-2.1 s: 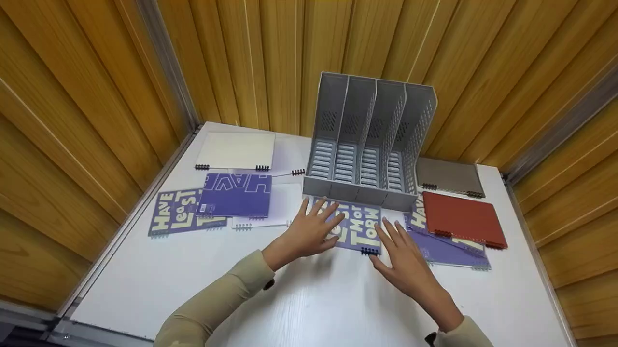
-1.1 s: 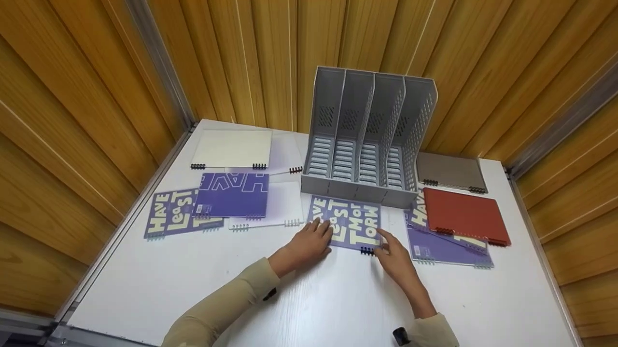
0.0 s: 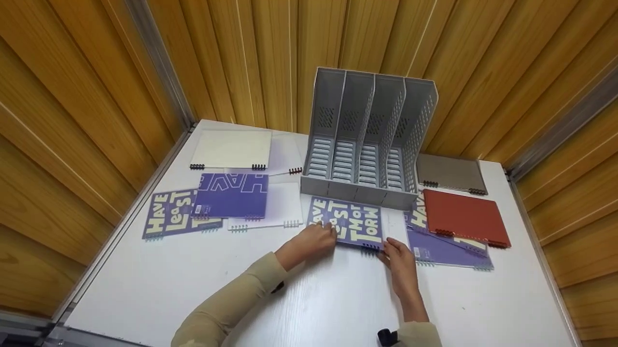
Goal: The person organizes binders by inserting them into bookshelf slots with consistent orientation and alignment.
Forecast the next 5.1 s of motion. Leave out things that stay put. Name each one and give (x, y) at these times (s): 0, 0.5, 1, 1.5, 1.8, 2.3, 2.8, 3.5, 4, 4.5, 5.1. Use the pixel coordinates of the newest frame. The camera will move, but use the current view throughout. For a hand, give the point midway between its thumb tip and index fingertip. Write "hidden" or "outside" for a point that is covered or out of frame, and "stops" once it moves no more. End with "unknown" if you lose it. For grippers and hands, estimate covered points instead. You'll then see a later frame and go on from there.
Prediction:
purple notebook with cream lettering: (346, 223) (347, 220) (347, 218) (348, 223) (348, 222) (348, 222) (348, 222) (350, 224) (373, 212) (391, 207) (397, 201)
left hand: (334, 234) (332, 234) (333, 235) (335, 241) (336, 244) (337, 246) (335, 245) (336, 247) (341, 225) (315, 177) (311, 165)
right hand: (392, 245) (375, 245) (362, 234) (366, 238) (364, 238) (362, 239) (362, 239) (364, 244) (388, 235) (406, 229) (410, 223)

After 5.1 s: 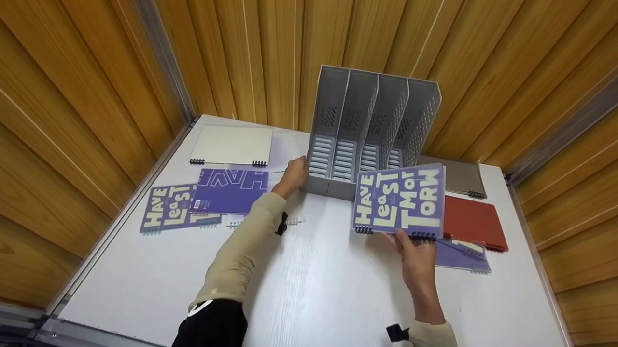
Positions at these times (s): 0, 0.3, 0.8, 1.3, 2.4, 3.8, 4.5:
purple notebook with cream lettering: (398, 201) (411, 199) (425, 182) (431, 168) (434, 146) (410, 137) (410, 139)
right hand: (410, 224) (421, 219) (433, 200) (436, 186) (435, 168) (414, 157) (414, 160)

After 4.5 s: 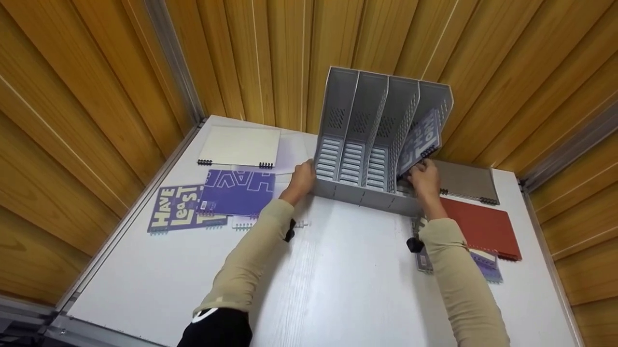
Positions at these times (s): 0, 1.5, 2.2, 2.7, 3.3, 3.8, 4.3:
purple notebook with outlined letters: (237, 193) (237, 193) (237, 192) (242, 195) (250, 192) (255, 190) (262, 191)
left hand: (320, 168) (289, 205) (255, 211) (250, 211) (255, 208) (253, 209) (259, 208)
right hand: (424, 164) (325, 223) (297, 232) (291, 233) (291, 234) (291, 235) (296, 232)

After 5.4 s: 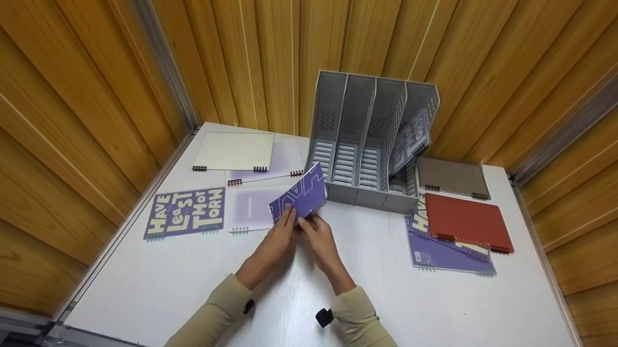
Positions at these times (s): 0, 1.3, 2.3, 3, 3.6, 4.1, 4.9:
purple notebook with outlined letters: (299, 196) (337, 194) (386, 187) (419, 179) (438, 177) (436, 168) (422, 156)
left hand: (298, 223) (316, 213) (311, 171) stops
right hand: (306, 217) (347, 217) (396, 212) (423, 206) (440, 205) (437, 200) (427, 185)

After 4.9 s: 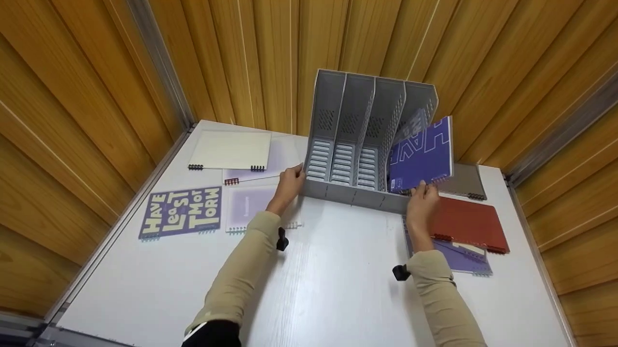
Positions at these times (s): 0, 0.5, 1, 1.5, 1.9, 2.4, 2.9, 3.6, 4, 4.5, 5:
purple notebook with outlined letters: (421, 156) (410, 149) (404, 141) (408, 140) (402, 137) (408, 138) stops
left hand: (308, 170) (309, 170) (308, 170) (308, 170) (308, 170) (308, 170) (308, 171) (308, 169) (293, 191) (250, 222) (248, 226)
right hand: (425, 185) (410, 173) (403, 166) (403, 167) (395, 171) (401, 169) (398, 169) (401, 165) (404, 167) (339, 208) (313, 223)

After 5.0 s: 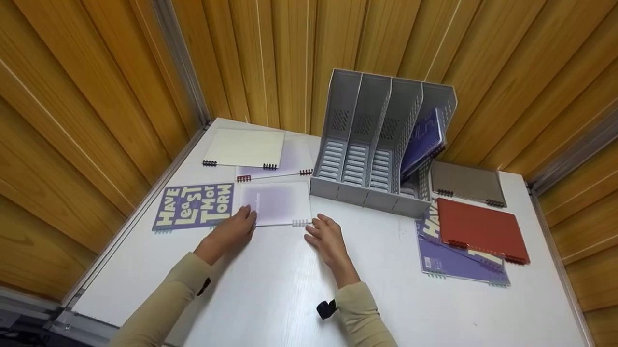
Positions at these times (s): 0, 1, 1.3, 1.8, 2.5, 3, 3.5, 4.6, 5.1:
white and lilac gradient notebook: (272, 203) (271, 200) (272, 202) (274, 208) (286, 212) (289, 209) (312, 198) (381, 181) (405, 177)
left hand: (258, 223) (258, 222) (258, 226) (261, 242) (279, 250) (291, 249) (307, 243) (317, 182) (319, 179)
right hand: (322, 223) (321, 223) (319, 223) (304, 223) (303, 223) (307, 222) (329, 214) (392, 205) (414, 202)

